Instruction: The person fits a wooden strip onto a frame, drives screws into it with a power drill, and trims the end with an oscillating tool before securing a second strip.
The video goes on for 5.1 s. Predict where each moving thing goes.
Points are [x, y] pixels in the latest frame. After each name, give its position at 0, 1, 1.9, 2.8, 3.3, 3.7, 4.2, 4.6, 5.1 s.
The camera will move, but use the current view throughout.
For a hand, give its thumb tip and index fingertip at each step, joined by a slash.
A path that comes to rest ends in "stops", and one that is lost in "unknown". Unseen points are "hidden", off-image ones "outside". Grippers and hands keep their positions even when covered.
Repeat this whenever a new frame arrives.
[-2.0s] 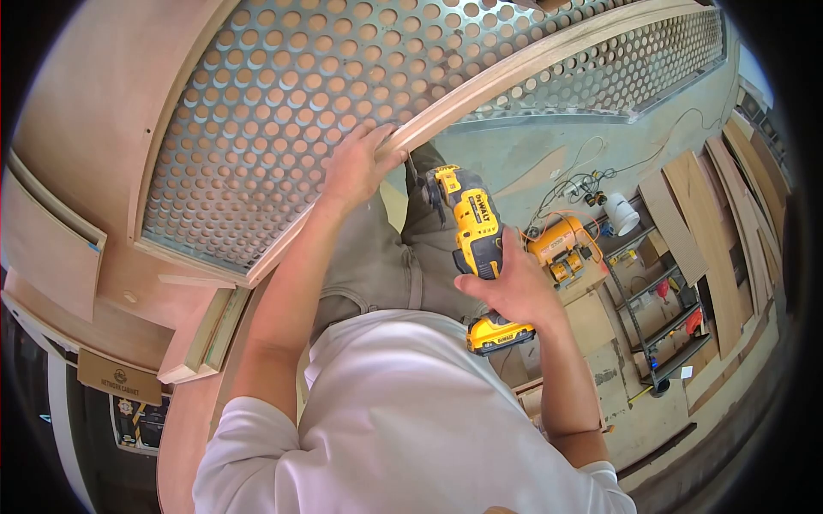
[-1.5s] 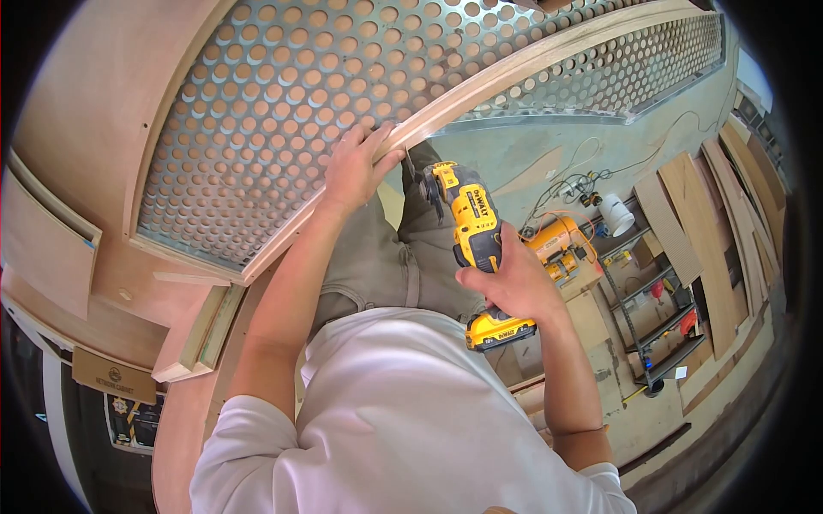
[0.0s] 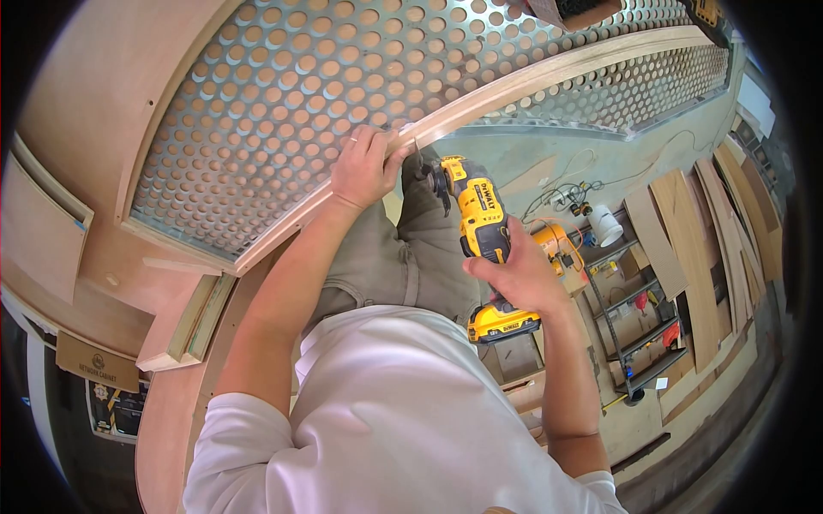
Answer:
yellow and black oscillating tool: [486, 231] [493, 215] [500, 214] [499, 229] [497, 225] [498, 223] [499, 220] [503, 209] [522, 231]
left hand: [405, 150]/[393, 134] [404, 151]/[392, 135] [402, 150]/[394, 136] [425, 180]/[392, 136] stops
right hand: [470, 265]/[492, 238] [474, 248]/[497, 228] [481, 249]/[506, 230] [488, 264]/[505, 234] [487, 259]/[503, 230] [487, 256]/[500, 230] [487, 251]/[505, 227] [492, 242]/[508, 218] [504, 272]/[524, 230]

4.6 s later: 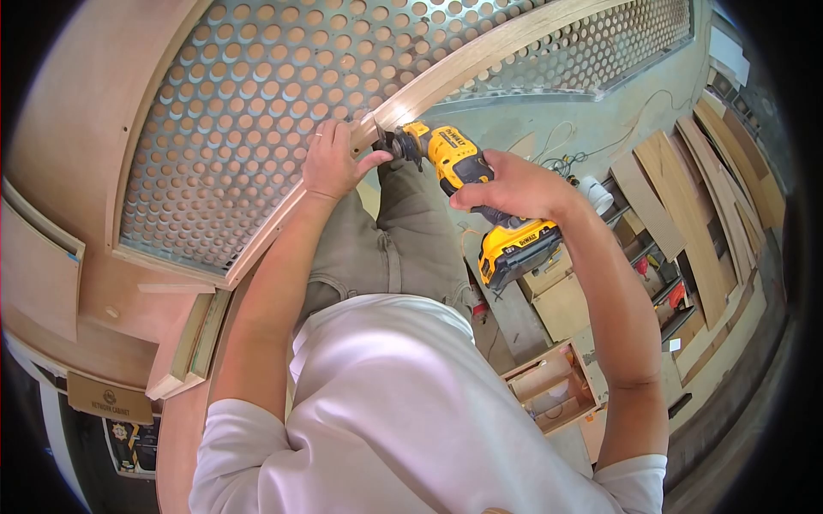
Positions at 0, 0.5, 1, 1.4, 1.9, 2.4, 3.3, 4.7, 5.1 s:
yellow and black oscillating tool: [468, 175] [489, 191] [326, 26] [372, 52] stops
long light wooden strip: [502, 39] [502, 39] [502, 39] [502, 39] [527, 17] [542, 119] [567, 92] [551, 94] [547, 95]
long light wooden strip: [505, 50] [505, 50] [505, 50] [505, 50] [531, 25] [543, 123] [567, 99] [550, 103] [542, 104]
left hand: [388, 159]/[354, 124] [392, 160]/[355, 122] [364, 133]/[348, 119] [347, 129]/[340, 120] [428, 139]/[417, 145] [431, 159]/[428, 145] [429, 118]/[422, 119] [429, 117]/[429, 108] [410, 116]/[415, 116]
right hand: [458, 206]/[476, 184] [472, 231]/[492, 191] [345, 37]/[344, 12] [497, 58]/[495, 29] [565, 22]/outside [600, 101]/[587, 82] [589, 95]/[589, 79] [585, 97]/[588, 82] [568, 100]/[583, 85]

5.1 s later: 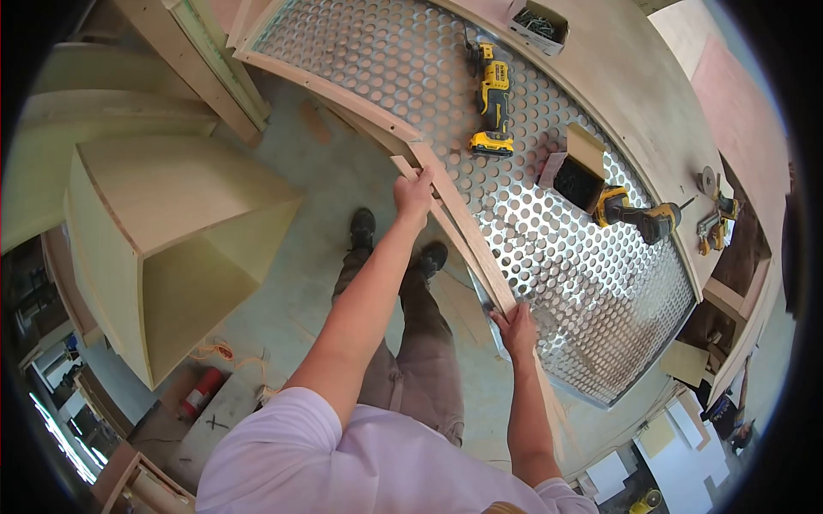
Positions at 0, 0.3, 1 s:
long light wooden strip: [484, 280] [484, 281] [473, 298]

